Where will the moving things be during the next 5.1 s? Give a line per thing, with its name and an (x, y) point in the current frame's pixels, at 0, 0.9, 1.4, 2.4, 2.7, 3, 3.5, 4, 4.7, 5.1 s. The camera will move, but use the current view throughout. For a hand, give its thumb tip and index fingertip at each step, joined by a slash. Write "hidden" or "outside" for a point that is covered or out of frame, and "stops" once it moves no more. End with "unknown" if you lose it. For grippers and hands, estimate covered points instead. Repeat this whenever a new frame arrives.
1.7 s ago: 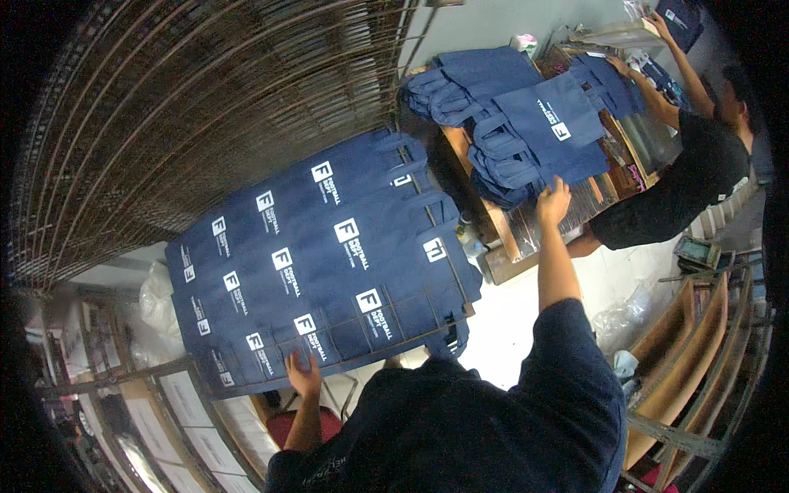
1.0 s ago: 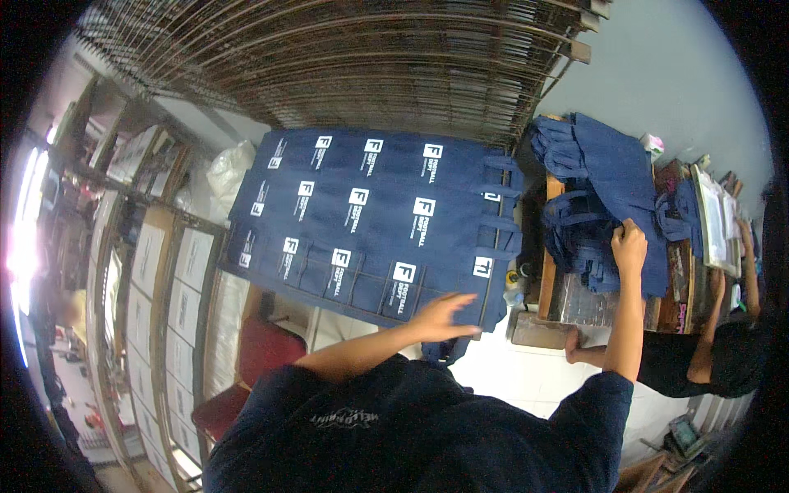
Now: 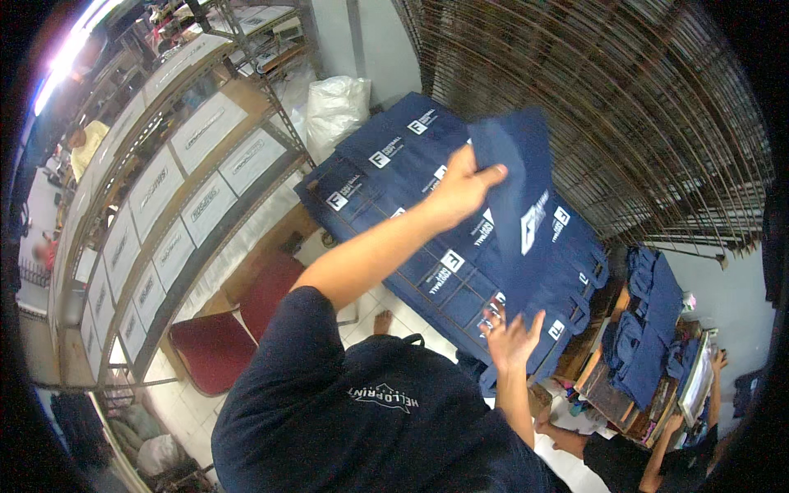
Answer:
navy tote bag with white logo: (524, 212) (349, 193) stops
left hand: (502, 171)/(504, 156) (309, 213)/(298, 198) (309, 212)/(302, 200) (306, 212)/(300, 200) (307, 212)/(300, 199) (308, 212)/(300, 198) (297, 223)/(285, 216) (355, 317)/(355, 309) (347, 327)/(347, 309) (336, 333)/(327, 323)
right hand: (544, 311)/(516, 298) (367, 251)/(382, 244) (369, 251)/(379, 246) (369, 248)/(377, 246) (368, 249)/(377, 246) (395, 259)/(404, 255) (445, 352)/(452, 345) (485, 398)/(493, 395) (631, 364)/(640, 369) (624, 355)/(634, 347)

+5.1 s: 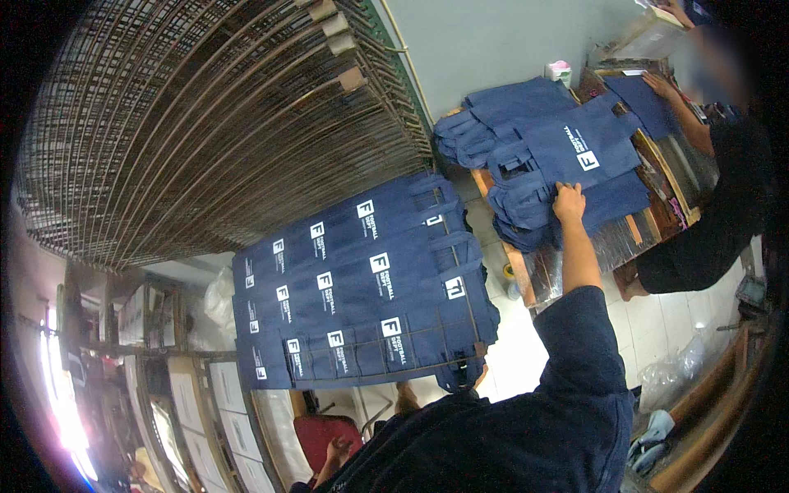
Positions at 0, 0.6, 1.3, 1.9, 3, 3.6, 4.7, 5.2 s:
navy tote bag with white logo: (577, 145) (570, 150) (447, 352) (295, 341) (299, 360) stops
left hand: (351, 439)/(345, 437) (350, 441)/(346, 436) (373, 280)/(424, 276) (248, 335)/(252, 325) (298, 385)/(290, 386) (298, 385)/(289, 387) (308, 402)/(301, 406) (368, 401)/(362, 396)
right hand: (558, 202)/(559, 183) (557, 177)/(559, 171) (552, 362)/(538, 346) (411, 377)/(416, 346) (363, 331)/(366, 323) (357, 331)/(358, 324) (465, 420)/(467, 408) (503, 376)/(502, 382)

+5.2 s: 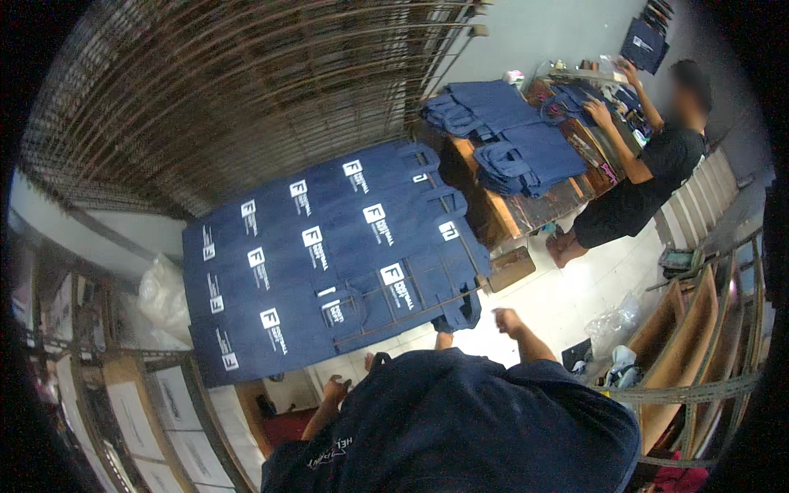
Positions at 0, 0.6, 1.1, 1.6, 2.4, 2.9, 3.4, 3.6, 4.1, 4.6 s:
navy tote bag with white logo: hidden hidden (543, 132) (546, 132) (565, 211) (528, 264) (453, 205) (363, 252) (348, 320) (342, 308)
left hand: (351, 381)/(340, 379) (367, 397)/(350, 397) (359, 431)/(343, 435) (360, 435)/(347, 437) (478, 226)/(519, 234) (420, 266)/(438, 236) (453, 195)/(455, 158) (321, 273)/(316, 195) (297, 352)/(286, 327) (309, 352)/(290, 337)
right hand: (495, 312)/(495, 317) (523, 235)/(522, 244) (530, 170)/(540, 159) (533, 164)/(532, 160) (630, 145)/(624, 145) (621, 209)/(611, 187) (511, 291)/(473, 308) (497, 284)/(430, 284) (427, 289)/(417, 268) (429, 279)/(431, 274)

